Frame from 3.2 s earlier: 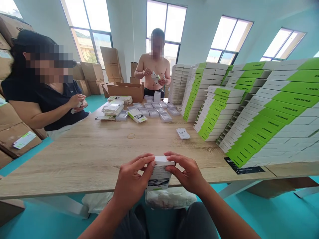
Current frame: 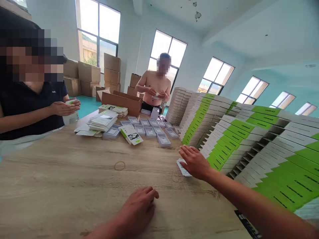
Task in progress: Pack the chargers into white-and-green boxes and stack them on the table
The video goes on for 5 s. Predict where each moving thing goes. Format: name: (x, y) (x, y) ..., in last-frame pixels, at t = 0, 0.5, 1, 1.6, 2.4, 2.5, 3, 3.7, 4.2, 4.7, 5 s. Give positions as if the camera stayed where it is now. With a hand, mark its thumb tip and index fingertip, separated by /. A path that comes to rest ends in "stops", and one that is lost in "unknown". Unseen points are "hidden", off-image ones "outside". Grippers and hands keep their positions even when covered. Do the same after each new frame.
white-and-green charger box: (131, 135) (129, 134) (142, 178) (144, 180) (149, 186) (148, 185) (149, 190) (139, 166) (150, 189) (147, 184) (144, 178)
small white instruction card: hidden hidden hidden (184, 166) (167, 182) (164, 181) (175, 205) (138, 211) (162, 220) (152, 185) hidden
left hand: (149, 205)/(158, 201) (148, 189)/(148, 187) (146, 193)/(145, 163) (142, 192)/(145, 165) (142, 200)/(151, 170) (144, 200)/(151, 170) (144, 206)/(151, 173) (142, 181)/(139, 158) (141, 205)/(151, 177) (143, 200)/(150, 173) (141, 197)/(148, 167)
right hand: (181, 163)/(177, 153) (129, 143)/(138, 132) (147, 204)/(151, 169) (180, 165)/(182, 165) (175, 187)/(167, 190) (168, 198)/(166, 186) (182, 206)/(172, 204) outside/(142, 207) outside/(159, 236) (158, 208)/(141, 201) (165, 152)/(161, 146)

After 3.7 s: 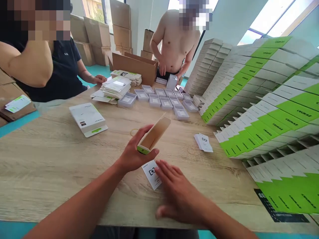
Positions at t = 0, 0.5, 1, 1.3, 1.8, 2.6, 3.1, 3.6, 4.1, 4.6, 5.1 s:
white-and-green charger box: (154, 135) (166, 160) (163, 154) (159, 148) (153, 144) (167, 175) outside outside outside outside outside
plastic tray with charger: (181, 113) (181, 113) (181, 113) (181, 113) (175, 133) (206, 231) outside (190, 213) (179, 210) hidden hidden
small white instruction card: (152, 173) (181, 194) (170, 158) hidden hidden hidden hidden hidden hidden hidden hidden
left hand: (156, 149)/(153, 127) (155, 170)/(166, 147) (157, 166)/(166, 143) (155, 163)/(163, 137) (153, 159)/(159, 130) (156, 184)/(174, 158) (171, 232)/(197, 193) outside/(175, 217) outside/(172, 223) outside outside/(168, 218)
right hand: (159, 207)/(156, 171) (192, 214)/(177, 211) (175, 182)/(157, 173) (186, 123)/(181, 116) (158, 164)/(156, 147) outside outside outside outside/(198, 238) outside outside/(193, 235)

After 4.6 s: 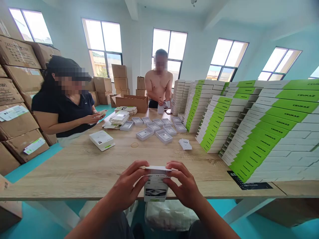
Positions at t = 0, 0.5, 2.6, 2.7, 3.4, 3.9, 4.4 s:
white-and-green charger box: (157, 183) (156, 183) (225, 96) stops
white-and-green charger box: (102, 139) (102, 139) (102, 139) (102, 139) (102, 139) (118, 141) (152, 146)
left hand: (144, 177)/(151, 176) (152, 172)/(151, 168) (164, 162)/(160, 167) (163, 162)/(157, 170) (137, 142)/(139, 139) (121, 144)/(122, 136) (147, 153)/(146, 136)
right hand: (167, 180)/(166, 176) (163, 173)/(163, 172) (167, 134)/(168, 136) (159, 141)/(159, 151) (154, 152)/(160, 158) (153, 153)/(156, 157) (154, 150)/(155, 145)

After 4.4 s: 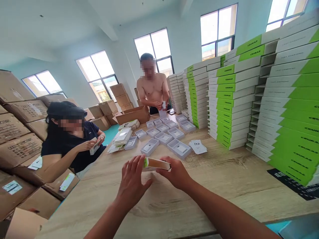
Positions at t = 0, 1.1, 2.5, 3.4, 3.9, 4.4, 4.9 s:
white-and-green charger box: (156, 164) (144, 161) (149, 171) (126, 157) (133, 161) (156, 186) (168, 197)
plastic tray with charger: (179, 147) (179, 147) (179, 147) (169, 153) (161, 172) (183, 220) (188, 215)
left hand: (151, 175)/(144, 156) (153, 170)/(138, 159) (151, 173)/(129, 164) (132, 163)/(136, 158) (135, 171)/(139, 161) (148, 199)/(155, 170) (158, 208)/(167, 178)
right hand: (157, 171)/(157, 164) (189, 144)/(189, 142) (154, 178)/(147, 168) (163, 168)/(163, 161) (168, 181)/(152, 167) outside/(170, 201) (185, 232)/(175, 177)

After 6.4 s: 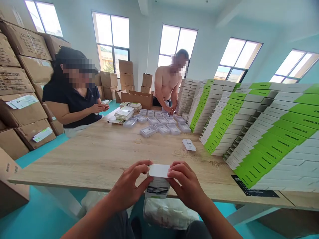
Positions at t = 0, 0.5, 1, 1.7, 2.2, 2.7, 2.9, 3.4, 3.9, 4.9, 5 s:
white-and-green charger box: (158, 180) (159, 181) (159, 181) (177, 142) (238, 89) (241, 89) stops
white-and-green charger box: hidden (109, 131) (109, 131) (109, 131) (109, 131) (109, 131) (112, 130) (167, 141) (153, 141) (157, 140) (156, 139)
small white instruction card: (189, 145) (189, 145) (189, 145) (189, 145) (189, 145) (189, 145) (189, 145) (189, 145) (189, 145) (183, 140) (168, 143)
left hand: (149, 178)/(150, 173) (154, 169)/(158, 164) (149, 179)/(158, 174) (166, 155)/(177, 153) (159, 171)/(168, 166) (121, 144)/(131, 137) (110, 139)/(124, 131) (148, 154)/(159, 154) (152, 146)/(153, 138) stops
right hand: (169, 179)/(168, 177) (165, 171)/(165, 173) (169, 180)/(166, 178) (189, 153)/(191, 131) (215, 95)/(219, 91) (158, 150)/(158, 152) (158, 150)/(157, 152) (162, 145)/(162, 138) (175, 142)/(174, 138) (188, 137)/(185, 135) (176, 145)/(171, 140)

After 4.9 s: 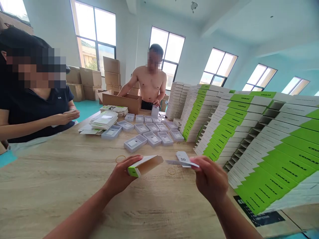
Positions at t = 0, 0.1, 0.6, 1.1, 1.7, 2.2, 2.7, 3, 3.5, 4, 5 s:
white-and-green charger box: (145, 165) (145, 166) (116, 151) (130, 162) (147, 177) (154, 191) outside outside outside outside outside
plastic tray with charger: (135, 143) (135, 143) (139, 140) (157, 168) (175, 208) (170, 208) (158, 198) (157, 220) hidden hidden hidden
small white instruction card: (181, 163) (161, 175) hidden hidden hidden hidden hidden hidden hidden hidden hidden
left hand: (140, 171)/(141, 159) (141, 173)/(143, 160) (124, 156)/(121, 145) (132, 166)/(135, 151) (141, 178)/(148, 166) (144, 184)/(153, 174) (149, 238)/(145, 200) outside/(147, 237) outside/(144, 230) outside outside
right hand: (188, 162)/(183, 158) (173, 178)/(166, 173) (138, 154)/(135, 146) (151, 188)/(150, 175) outside/(174, 202) (168, 231)/(168, 197) (176, 234)/(181, 201) outside outside/(169, 235) outside outside/(191, 227)

